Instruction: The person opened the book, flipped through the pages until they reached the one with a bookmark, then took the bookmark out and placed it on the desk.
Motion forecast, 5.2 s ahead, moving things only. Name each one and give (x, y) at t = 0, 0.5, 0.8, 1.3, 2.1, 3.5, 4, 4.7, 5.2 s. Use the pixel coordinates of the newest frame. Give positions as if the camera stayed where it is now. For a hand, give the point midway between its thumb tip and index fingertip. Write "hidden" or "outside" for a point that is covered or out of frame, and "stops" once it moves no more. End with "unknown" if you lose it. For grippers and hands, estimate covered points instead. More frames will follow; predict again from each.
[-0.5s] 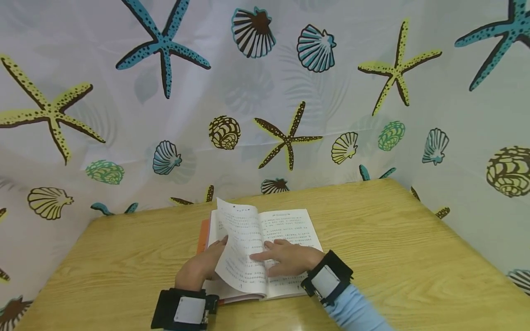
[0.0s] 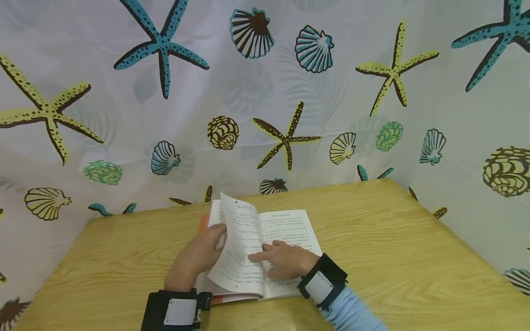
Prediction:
left hand: (234, 231) (243, 251) (244, 258) (243, 259) unknown
right hand: (260, 261) (261, 262) (260, 259) (294, 243) (309, 241) (311, 227) (312, 225) (299, 218) (302, 211)

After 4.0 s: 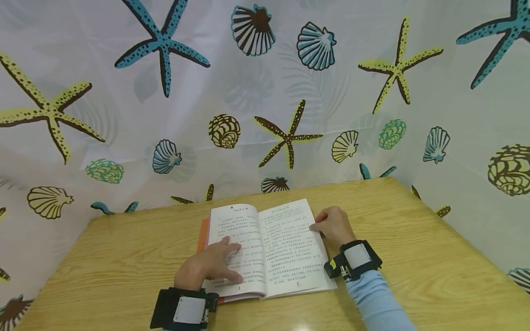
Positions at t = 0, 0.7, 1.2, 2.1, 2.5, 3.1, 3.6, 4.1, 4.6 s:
right hand: (313, 224) (301, 217) (304, 210) (259, 252) (262, 255) (262, 256) (285, 231) (297, 216) (297, 213)

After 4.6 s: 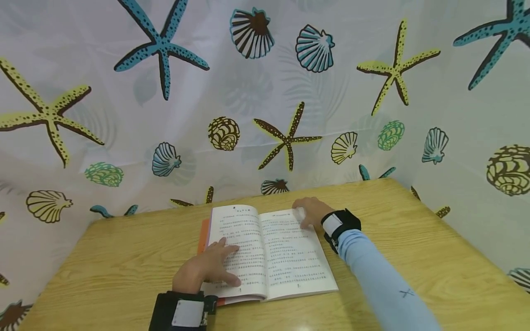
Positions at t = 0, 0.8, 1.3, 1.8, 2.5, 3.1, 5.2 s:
left hand: (242, 260) (242, 260) (252, 259) (223, 227) (247, 254) (244, 257) unknown
right hand: (296, 215) (275, 203) (253, 242) (258, 248) (269, 232) (294, 217) (260, 250)

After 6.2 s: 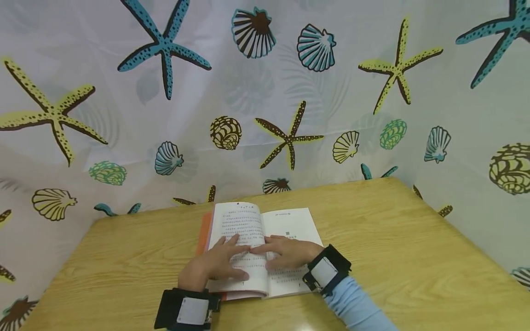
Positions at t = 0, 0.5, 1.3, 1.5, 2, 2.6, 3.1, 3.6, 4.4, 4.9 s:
right hand: (260, 253) (290, 238) (309, 220) (310, 218) (310, 218) (298, 210) (262, 252) (264, 254) (270, 252) (301, 239)

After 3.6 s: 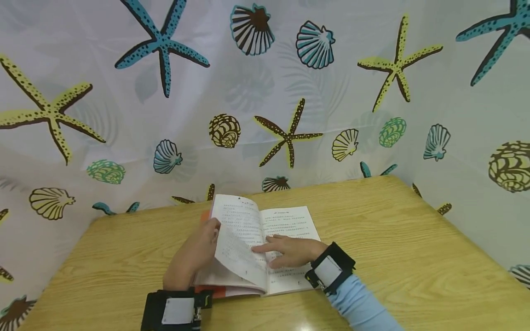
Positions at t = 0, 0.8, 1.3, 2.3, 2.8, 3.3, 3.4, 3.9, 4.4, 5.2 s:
left hand: (232, 228) (245, 255) unknown
right hand: (263, 253) (269, 250) (300, 238) (310, 221) (312, 220) (311, 220) (307, 217) (264, 246) (264, 255) (281, 241)

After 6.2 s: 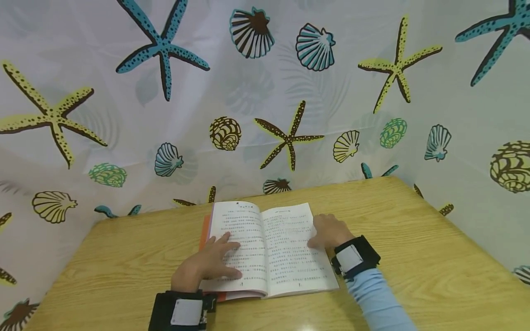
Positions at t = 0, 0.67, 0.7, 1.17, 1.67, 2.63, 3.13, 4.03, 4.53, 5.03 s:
right hand: (311, 233) (309, 219) (310, 220) (311, 219) (311, 221) (258, 249) (262, 254) (265, 252) (299, 245) (308, 239)

